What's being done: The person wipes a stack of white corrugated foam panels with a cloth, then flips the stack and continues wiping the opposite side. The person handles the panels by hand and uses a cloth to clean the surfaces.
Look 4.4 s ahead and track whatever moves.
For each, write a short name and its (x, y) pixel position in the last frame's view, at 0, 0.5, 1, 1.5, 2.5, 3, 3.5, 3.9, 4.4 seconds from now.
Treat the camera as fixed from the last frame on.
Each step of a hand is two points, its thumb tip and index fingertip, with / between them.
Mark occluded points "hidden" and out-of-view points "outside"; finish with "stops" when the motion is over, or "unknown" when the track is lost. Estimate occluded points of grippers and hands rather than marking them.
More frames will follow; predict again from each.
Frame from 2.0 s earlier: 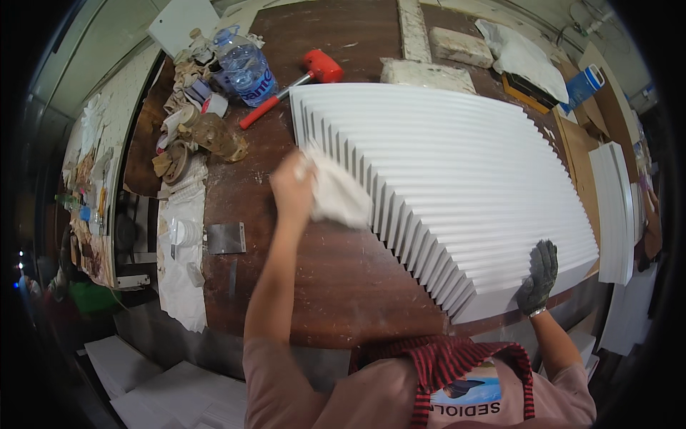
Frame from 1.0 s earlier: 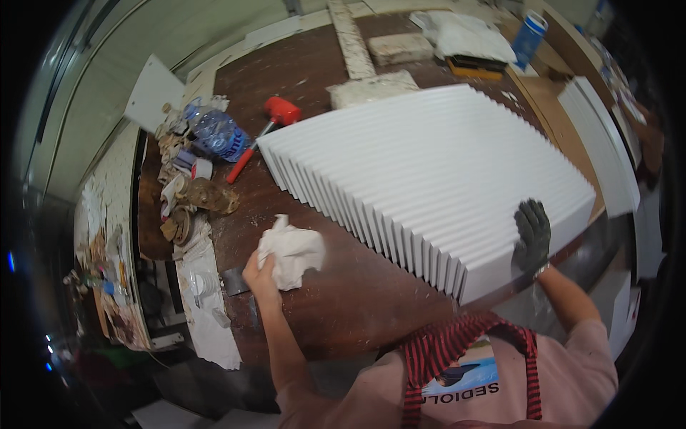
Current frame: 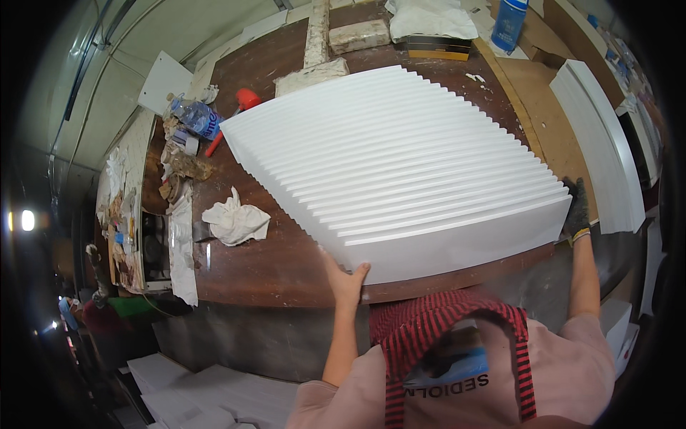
stack of white panels: (397, 172) (392, 176) (381, 176) (381, 180) (385, 180) (386, 186) (381, 185) (377, 178) (374, 187)
left hand: (368, 261)/(322, 244) (307, 258)/(296, 247) (257, 252)/(266, 242) (214, 150)/(221, 152) (241, 143)/(254, 142) (244, 152)/(251, 153) (250, 148)/(258, 152) (225, 161)/(239, 162) (226, 212)/(238, 212)
right hand: (578, 179)/(566, 175) (528, 206)/(534, 187) (529, 140)/(506, 135) (508, 104)/(487, 117) (492, 100)/(479, 113) (489, 137)/(483, 129) (465, 114)/(461, 98) (489, 112)/(476, 110) (502, 193)/(489, 177)

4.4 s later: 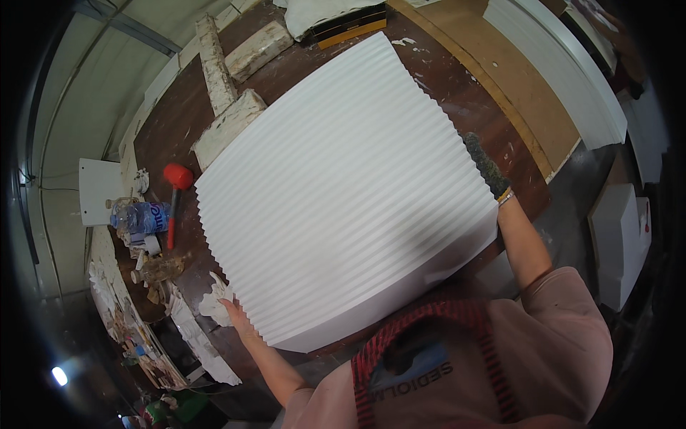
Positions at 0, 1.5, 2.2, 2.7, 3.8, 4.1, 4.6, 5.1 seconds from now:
stack of white panels: (343, 198) (322, 193) (330, 197) (326, 200) (333, 206) (337, 211) (339, 208) (336, 215)
left hand: (218, 297)/(228, 287) (207, 198)/(205, 215) (199, 211)/(205, 217) (206, 228)/(206, 226) (343, 314)/(323, 277) (344, 314)/(324, 279) (342, 314)/(319, 279) (347, 315)/(324, 280)
right hand: (475, 151)/(456, 141) (390, 63)/(404, 55) (419, 107)/(413, 88) (424, 174)/(425, 153) (395, 135)/(410, 118) (436, 188)/(439, 162) (409, 239)/(429, 203) (425, 210)/(444, 177)

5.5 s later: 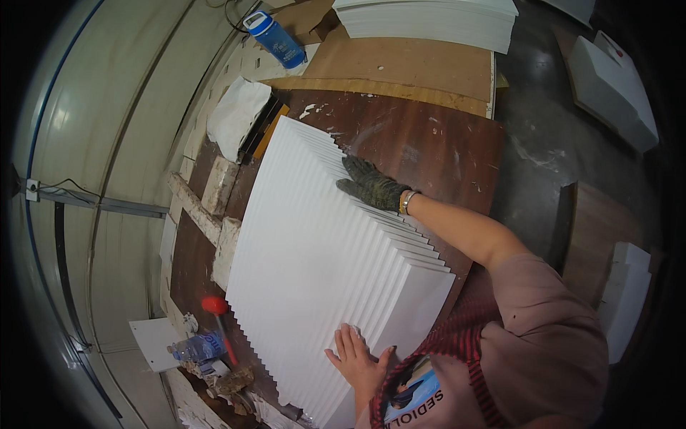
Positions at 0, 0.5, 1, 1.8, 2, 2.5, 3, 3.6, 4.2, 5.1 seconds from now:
stack of white panels: (327, 268) (324, 259) (322, 261) (321, 268) (325, 266) (325, 259) (324, 265) (306, 327) stops
small white block: hidden hidden hidden hidden hidden hidden hidden hidden (286, 424) (344, 359)
left hand: (394, 348)/(352, 329) (394, 353)/(354, 336) (395, 351)/(357, 336) (228, 313)/(238, 319) (231, 301)/(238, 314) (229, 296)/(231, 305) (225, 294)/(233, 306) outside outside (383, 361)/(384, 360)
right hand: (339, 187)/(348, 161) (338, 144)/(349, 112) (314, 152)/(316, 133) (325, 141)/(316, 133) (332, 139)/(319, 133) (313, 144)/(320, 126) (334, 142)/(323, 132) (450, 198)/(448, 188) (388, 246)/(367, 229) (359, 366)/(350, 365)

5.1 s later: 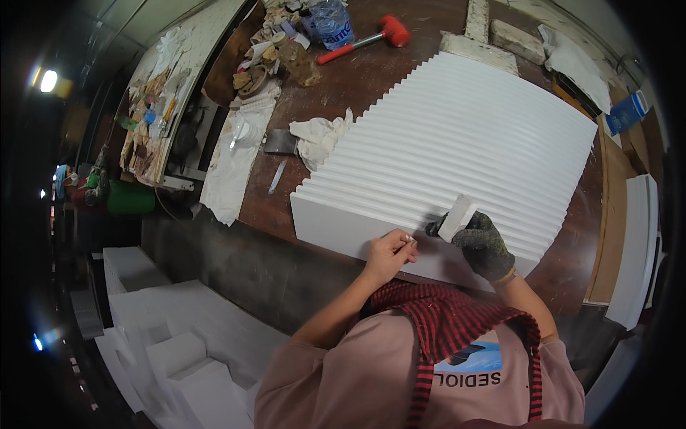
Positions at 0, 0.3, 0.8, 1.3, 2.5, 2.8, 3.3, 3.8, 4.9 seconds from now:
small white block: (457, 218) (392, 183) (278, 153) (298, 128) (257, 131) (258, 131) (260, 131) (266, 127) (283, 118)
thin metal spatula: (235, 139) (235, 139) (235, 139) (236, 140) (246, 137) (243, 137) (249, 142) (254, 141) (239, 139)
left hand: (412, 244)/(411, 245) (416, 252)/(420, 248) (239, 147)/(236, 151) (236, 150)/(235, 151) (239, 155)/(239, 156) (242, 154)/(241, 156) (247, 152)/(247, 157) (252, 162)/(252, 165) (233, 153)/(226, 151)
right hand: (456, 238)/(443, 224) (393, 203)/(384, 192) (282, 170)/(283, 164) (295, 141)/(299, 138) (259, 125)/(262, 130) (264, 125)/(260, 132) (268, 124)/(263, 131) (271, 121)/(273, 127) (295, 114)/(288, 119)

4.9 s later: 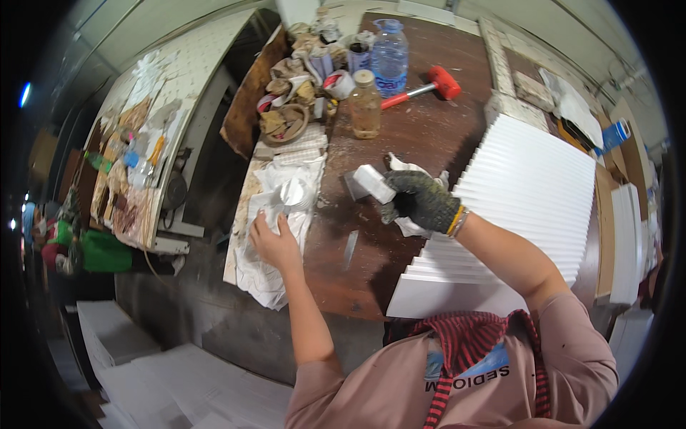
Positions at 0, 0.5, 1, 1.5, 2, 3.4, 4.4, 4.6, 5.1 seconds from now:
white wiping cloth: (416, 177) (428, 181) (564, 295) (542, 259) (537, 257) stops
small white block: (374, 183) (552, 238) (541, 278) (572, 284) (561, 282) (563, 278) (569, 266) (568, 267) (567, 281)
left hand: (271, 218)/(262, 216) (409, 200)/(413, 174) (507, 290)/(522, 274) (496, 254)/(491, 243) (493, 257)/(488, 246) (485, 259)/(480, 247) stops
right hand: (394, 180)/(378, 185) (561, 246)/(549, 236) (549, 285)/(540, 271) (572, 290)/(574, 277) (560, 287)/(566, 274) (562, 286)/(567, 271) (567, 274)/(573, 260) (566, 273)/(571, 260) (564, 284)/(568, 273)

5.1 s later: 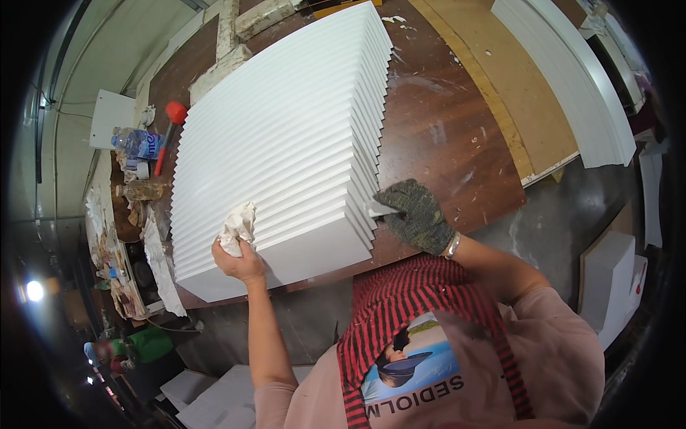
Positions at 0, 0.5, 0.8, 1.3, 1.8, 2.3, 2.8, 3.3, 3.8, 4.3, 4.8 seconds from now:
white wiping cloth: (238, 227) (239, 228) (238, 229) (235, 231) (234, 231) (237, 235) (171, 233) (165, 237) (177, 258) stops
stack of white panels: (281, 156) (281, 156) (281, 156) (281, 156) (281, 156) (281, 156) (286, 152) (277, 164) (274, 168) (288, 152) (287, 152)
small white block: (382, 208) (367, 176) (390, 205) (387, 181) (379, 163) (375, 191) (364, 197) (372, 186) (370, 185) (365, 198) (360, 200)
left hand: (238, 239)/(220, 236) (238, 240)/(221, 236) (238, 241)/(220, 238) (236, 243)/(218, 237) (236, 245)/(219, 238) (236, 247)/(221, 241) (171, 216)/(173, 215) (153, 234)/(153, 225) (179, 237)/(181, 240) (175, 234)/(171, 246) (174, 232)/(168, 245)
right hand: (380, 214)/(376, 196) (374, 189)/(371, 167) (389, 213)/(383, 193) (386, 185)/(382, 168) (385, 172)/(377, 150) (377, 202)/(368, 172) (363, 206)/(359, 177) (372, 197)/(370, 181) (374, 198)/(369, 173) (370, 210)/(360, 178) (363, 212)/(356, 175)

